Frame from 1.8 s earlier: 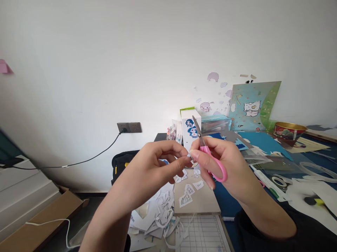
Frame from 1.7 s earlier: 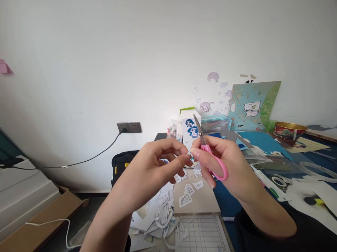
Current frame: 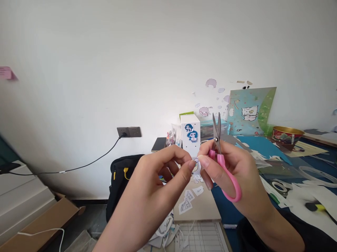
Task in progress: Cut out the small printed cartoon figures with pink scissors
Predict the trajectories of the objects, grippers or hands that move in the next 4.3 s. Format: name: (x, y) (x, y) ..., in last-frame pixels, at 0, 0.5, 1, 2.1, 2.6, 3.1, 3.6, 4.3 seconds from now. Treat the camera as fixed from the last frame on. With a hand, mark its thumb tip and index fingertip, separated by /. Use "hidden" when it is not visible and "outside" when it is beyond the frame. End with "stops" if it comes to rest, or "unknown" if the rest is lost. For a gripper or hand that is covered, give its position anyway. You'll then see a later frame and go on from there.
pink scissors: (220, 157) (215, 159) (202, 184) (202, 186) (202, 186) (200, 185) stops
tiny cartoon paper cutout: (196, 165) (192, 165) (185, 159) (187, 160) (188, 162) (186, 162) (184, 161) (183, 162)
left hand: (196, 165)/(197, 178) (191, 159)/(194, 172) (184, 156)/(185, 173) (188, 160)/(188, 180) (190, 159)/(189, 179) (186, 160)/(184, 180) (185, 161)/(181, 180) (185, 159)/(180, 177)
right hand: (197, 157)/(205, 169) (192, 168)/(202, 173) (179, 210)/(193, 195) (181, 205)/(188, 202) (187, 192)/(195, 201) (186, 192)/(192, 202) (187, 194)/(183, 203) (190, 194)/(181, 199)

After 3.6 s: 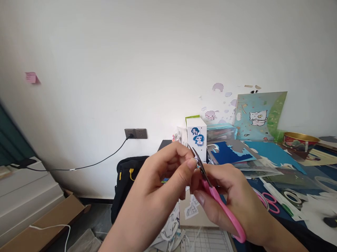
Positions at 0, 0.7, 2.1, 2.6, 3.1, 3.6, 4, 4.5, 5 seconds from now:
tiny cartoon paper cutout: (197, 163) (196, 164) (191, 165) (190, 164) (189, 163) stops
left hand: (197, 163)/(195, 181) (197, 161)/(194, 178) (193, 165)/(190, 189) (193, 165)/(188, 183) (184, 157)/(185, 179) (195, 164)/(190, 184) (192, 165)/(187, 183) (186, 155)/(188, 180) (185, 155)/(187, 177)
right hand: (197, 197)/(194, 205) (200, 197)/(192, 201) (202, 215)/(193, 203) (203, 205)/(192, 204) (205, 207)/(192, 204) (204, 204)/(192, 205) (206, 203)/(192, 205) (207, 201)/(194, 203) (208, 201)/(194, 204)

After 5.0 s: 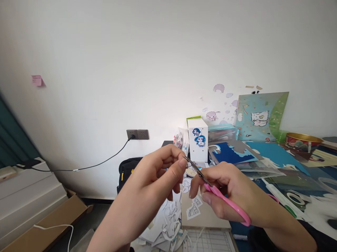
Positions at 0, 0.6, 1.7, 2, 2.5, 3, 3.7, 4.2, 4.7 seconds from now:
pink scissors: (210, 185) (208, 186) (190, 185) (187, 188) (182, 195) (186, 194) (191, 176) (189, 181) (199, 162)
tiny cartoon paper cutout: (187, 162) (185, 162) (178, 165) (177, 164) (172, 158) (172, 158) (173, 157) (174, 161) (184, 170)
left hand: (186, 155)/(187, 176) (188, 162)/(183, 177) (181, 161)/(178, 174) (178, 161)/(174, 175) (171, 158)/(171, 168) (173, 171)/(176, 179) (169, 157)/(171, 162) (174, 158)/(175, 165) (185, 162)/(183, 172)
right hand: (208, 201)/(194, 203) (205, 202)/(193, 203) (179, 199)/(172, 192) (179, 202)/(166, 178) (183, 199)/(171, 166) (187, 193)/(178, 161) (190, 181)/(185, 178) (194, 180)/(188, 178) (188, 165)/(189, 169)

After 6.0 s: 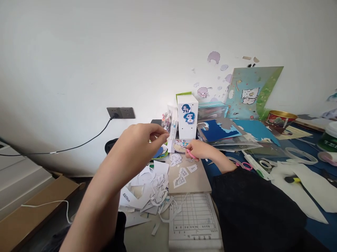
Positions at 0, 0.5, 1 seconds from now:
pink scissors: (188, 152) (180, 147) (181, 149)
left hand: (168, 137)/(166, 144) (161, 134)/(162, 138) (167, 136)/(168, 141)
right hand: (184, 156)/(183, 154) (185, 146)/(182, 146) (189, 148)/(185, 148)

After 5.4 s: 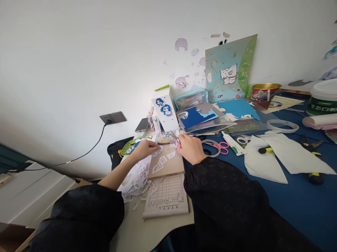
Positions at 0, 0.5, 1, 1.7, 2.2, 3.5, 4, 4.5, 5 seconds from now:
pink scissors: (179, 142) hidden hidden (178, 144) (164, 152) (176, 147) (166, 153) stops
white paper piece with printed figure: (158, 167) (158, 167) (158, 167) (158, 167) (158, 167) (160, 168) (159, 162) (159, 153) (157, 155)
left hand: (159, 150)/(159, 146) (159, 149)/(160, 145) (154, 154)/(154, 151) (153, 149)/(153, 149) (153, 159)/(154, 163) (154, 173)/(158, 177) (155, 168)/(161, 167) (157, 155)/(161, 158) (157, 155)/(159, 159)

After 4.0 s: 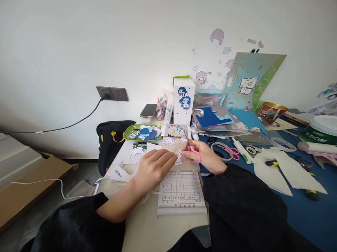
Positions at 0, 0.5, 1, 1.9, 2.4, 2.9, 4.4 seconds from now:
pink scissors: (191, 148) (194, 145) (193, 146) (185, 159) stops
white paper piece with printed figure: (178, 155) (181, 146) (172, 146) (170, 147) (169, 147) (169, 146) (169, 148)
left hand: (174, 161)/(178, 160) (181, 147)/(180, 151) (174, 147)/(175, 151) (175, 146)/(175, 150) (175, 147)/(176, 152) (175, 146)/(174, 153) (175, 148)/(173, 157)
right hand: (181, 153)/(184, 153) (184, 151)/(188, 148) (185, 149)/(185, 151) (176, 166)/(176, 164) (177, 167)/(176, 164) (175, 161)/(176, 164) (177, 169)/(177, 166)

